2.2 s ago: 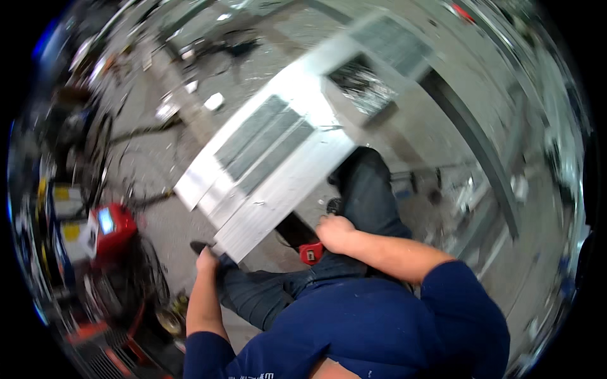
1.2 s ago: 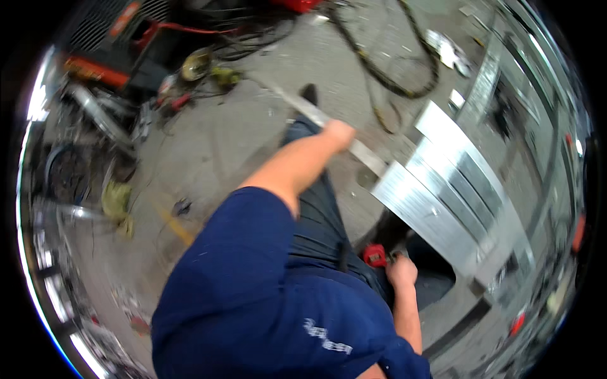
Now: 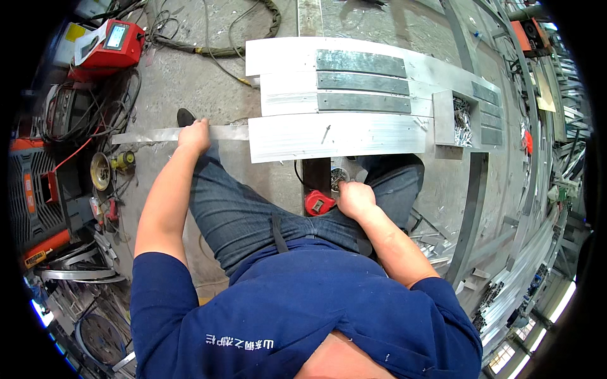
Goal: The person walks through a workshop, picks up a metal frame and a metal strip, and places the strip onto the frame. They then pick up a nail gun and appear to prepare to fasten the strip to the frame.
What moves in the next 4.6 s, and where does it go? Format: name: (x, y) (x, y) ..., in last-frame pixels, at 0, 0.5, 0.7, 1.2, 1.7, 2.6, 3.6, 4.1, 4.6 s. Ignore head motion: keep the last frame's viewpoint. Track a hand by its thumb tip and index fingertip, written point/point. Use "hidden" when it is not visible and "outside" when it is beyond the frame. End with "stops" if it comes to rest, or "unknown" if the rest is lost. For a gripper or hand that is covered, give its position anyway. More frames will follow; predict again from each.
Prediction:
long flat metal strip: (178, 135) (168, 132) (167, 132) (154, 124) stops
beige air hose with metal coupler: (343, 187) (374, 192) (438, 180) (382, 59) (371, 114) hidden hidden (128, 119) (96, 170)
left hand: (200, 136)/(202, 127) (202, 146)/(201, 116) (198, 154)/(187, 128) (203, 203)/(185, 187) (190, 202)/(173, 192) (275, 326)/(276, 329) (160, 323)/(167, 321) (197, 318)/(210, 320) (129, 297)/(135, 298)
right hand: (344, 195)/(344, 192) (378, 205)/(377, 193) (440, 194)/(438, 180) (393, 67)/(387, 60) (380, 127)/(384, 131) (331, 189)/(320, 179) (155, 188)/(160, 176) (145, 141)/(154, 135) (99, 187)/(102, 190)

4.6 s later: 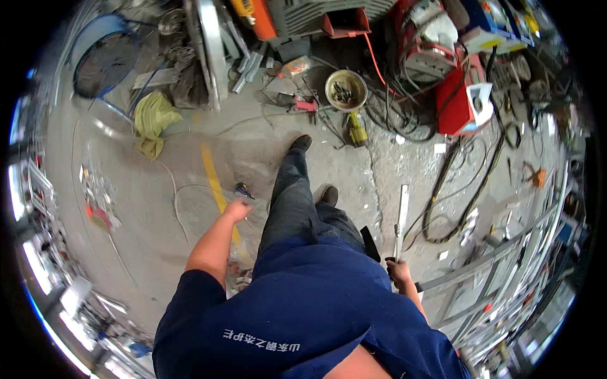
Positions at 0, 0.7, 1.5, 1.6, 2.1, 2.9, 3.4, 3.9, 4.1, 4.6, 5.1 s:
red and black pneumatic rivet gun: (301, 104) (292, 105) (243, 120) (258, 116) (344, 204) (412, 282) (392, 302) (394, 287) (397, 300) (400, 309) (400, 309)
beige air hose with metal coupler: (396, 254) (313, 326) (289, 303) (291, 304) (303, 302) (341, 364) (348, 349) (347, 346) (343, 336) (348, 334) (345, 329)
left hand: (251, 208)/(246, 204) (304, 109)/(303, 105) (250, 130)/(252, 125) (255, 127)/(257, 122) (341, 215)/(344, 210) (420, 283)/(420, 282) (400, 305)/(398, 301) (392, 293)/(392, 288) (398, 304)/(399, 298) (345, 324)/(342, 317) (338, 317)/(334, 311)
right hand: (387, 262)/(385, 265) (301, 326)/(300, 335) (281, 306)/(279, 309) (288, 304)/(282, 307) (295, 306)/(295, 303) (335, 367)/(332, 366) (344, 353)/(343, 351) (343, 350)/(343, 348) (335, 342)/(335, 340) (345, 339)/(344, 337) (343, 334)/(341, 332)

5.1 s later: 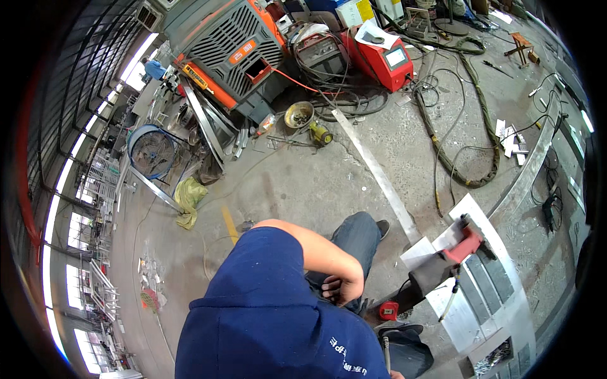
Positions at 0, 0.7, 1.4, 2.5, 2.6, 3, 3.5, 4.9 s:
beige air hose with metal coupler: (388, 360) (385, 368) (434, 364) (348, 375) (353, 372) (353, 378) (380, 343) (397, 325)
left hand: (334, 307)/(327, 299) (367, 373)/(390, 365) (381, 370)/(390, 354) (331, 370)/(342, 367) (340, 370)/(357, 367) outside outside (450, 308)/(446, 309)
right hand: (383, 369)/(381, 368) (380, 367)/(382, 367) outside outside outside (361, 356)/(366, 345) (372, 311)/(374, 307) (433, 331)/(434, 327)

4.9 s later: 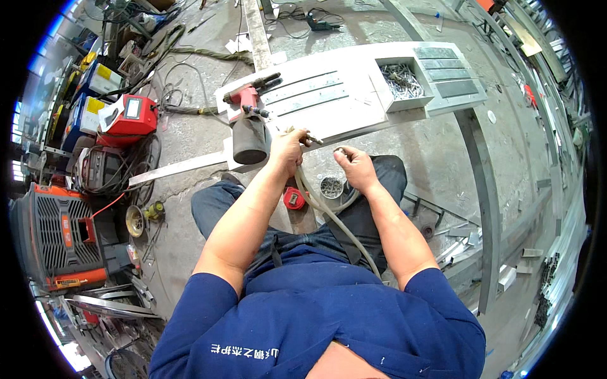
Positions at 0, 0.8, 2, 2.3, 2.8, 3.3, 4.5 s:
beige air hose with metal coupler: (311, 194) (308, 190) (313, 194) (314, 202) (315, 204) (353, 175) (302, 178)
left hand: (304, 128)/(305, 134) (303, 130)/(304, 136) (307, 133)/(305, 140) (307, 136)/(305, 142) (307, 137)/(308, 144) (322, 198)/(320, 203) (250, 148)/(263, 145)
right hand: (336, 154)/(337, 153) (316, 149)/(322, 145) (314, 150)/(320, 151) (315, 144)/(317, 155) (314, 141)/(319, 157) (322, 140)/(324, 149) (239, 102)/(248, 112)

